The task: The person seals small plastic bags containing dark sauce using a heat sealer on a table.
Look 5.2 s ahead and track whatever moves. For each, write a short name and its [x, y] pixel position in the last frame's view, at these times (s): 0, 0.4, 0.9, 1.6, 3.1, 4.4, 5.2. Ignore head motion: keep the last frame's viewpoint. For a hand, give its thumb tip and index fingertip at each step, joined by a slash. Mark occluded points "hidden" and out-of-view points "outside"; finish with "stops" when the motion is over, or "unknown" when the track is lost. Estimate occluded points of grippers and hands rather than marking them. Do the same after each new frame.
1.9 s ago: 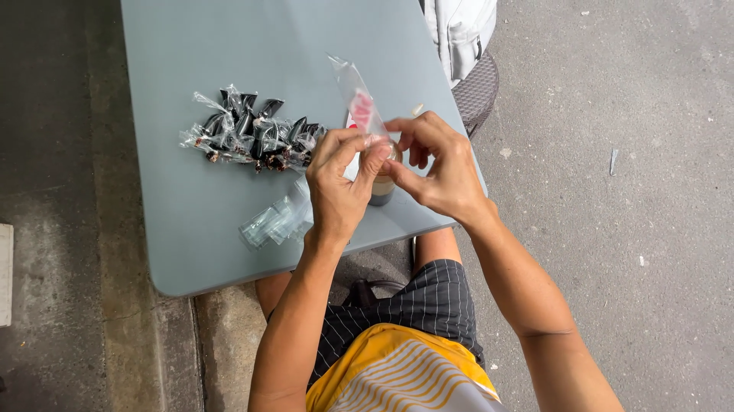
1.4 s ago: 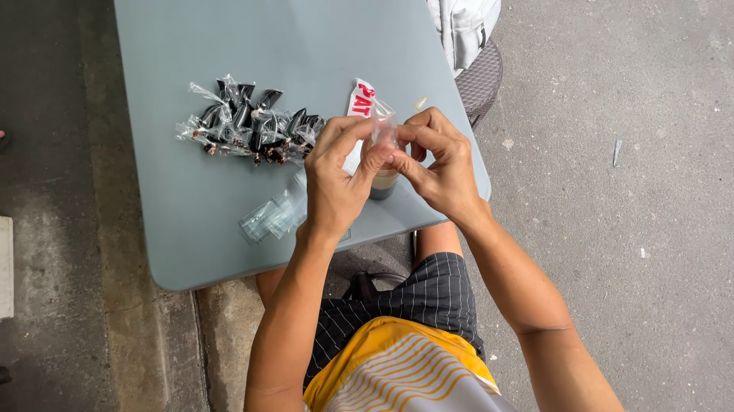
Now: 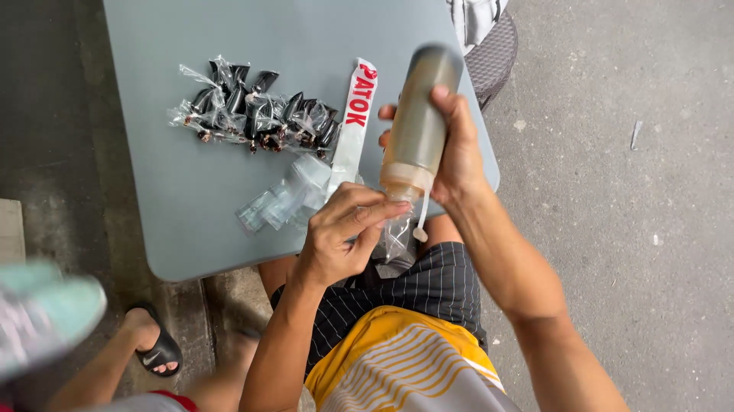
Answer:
squeeze bottle of dark sauce: [419, 124] [412, 74] [411, 74] [374, 106] [385, 132] [449, 167] [439, 178]
small clear plastic sauce bag: [397, 238] [402, 218] [403, 210] [376, 231] [377, 248] [360, 219] [391, 198]
left hand: [383, 216]/[404, 204] [385, 203]/[381, 187] [394, 185]/[407, 181] [375, 199]/[388, 198] [381, 212]/[395, 209] [358, 196]/[376, 201] [382, 183]/[397, 179]
right hand: [436, 90]/[401, 101] [413, 36]/[410, 25] [422, 12]/[419, 4] [402, 9]/[396, 11] [413, 18]/[398, 5] [496, 180]/[484, 126] [429, 220]/[439, 165]

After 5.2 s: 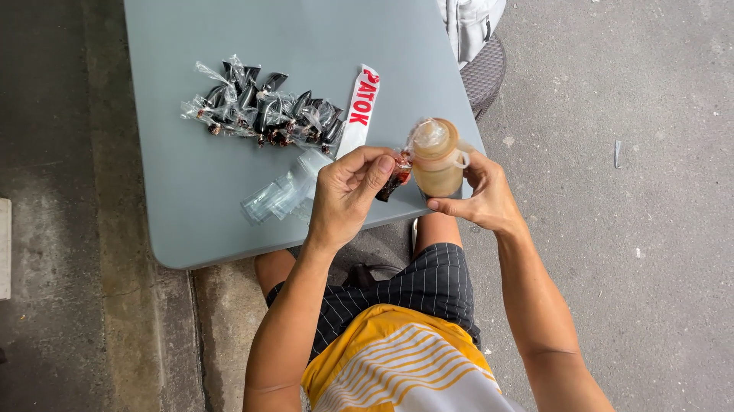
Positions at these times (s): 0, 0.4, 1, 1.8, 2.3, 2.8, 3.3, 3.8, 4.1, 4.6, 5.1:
squeeze bottle of dark sauce: [437, 164] [428, 154] [447, 120] [427, 133] stops
small clear plastic sauce bag: [395, 175] [383, 179] [388, 169] [341, 187] [337, 195] [338, 176] [324, 164] [293, 184] [288, 210] [273, 205] [307, 273]
left hand: [388, 160]/[400, 158] [377, 155]/[391, 150] [376, 161]/[390, 158] [331, 188]/[347, 179] [310, 186]/[333, 173] [349, 198]/[359, 194] [315, 199]/[343, 200] [284, 185]/[311, 199] [273, 185]/[300, 214] [257, 196]/[287, 225] [323, 243]/[328, 292]
right hand: [427, 206]/[436, 154] [418, 200]/[431, 150] [417, 160]/[444, 123] [328, 149]/[334, 154] [314, 175]/[331, 170] [300, 133]/[329, 150] [308, 76]/[309, 96] [286, 188]/[300, 176] [274, 169]/[297, 160] [285, 181]/[287, 175] [316, 253]/[299, 233]

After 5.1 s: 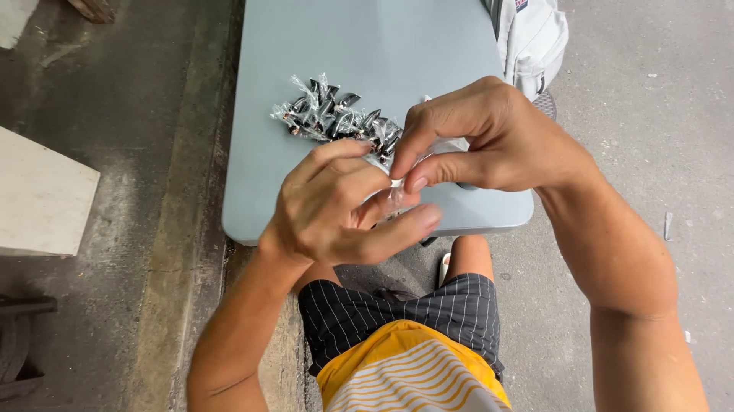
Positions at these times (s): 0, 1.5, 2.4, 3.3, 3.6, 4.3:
small clear plastic sauce bag: [398, 200] [405, 235] [394, 171] [378, 191] [376, 189] [371, 208]
left hand: [411, 184]/[418, 207] [394, 214]/[396, 222] [388, 191]/[381, 199] [376, 191]/[374, 196] [374, 203]/[374, 207] [370, 218]/[367, 190]
right hand: [409, 184]/[396, 172] [394, 214]/[397, 215] [407, 210]/[401, 218] [371, 220]/[369, 217] [378, 205]/[374, 201] [374, 215]/[374, 217]

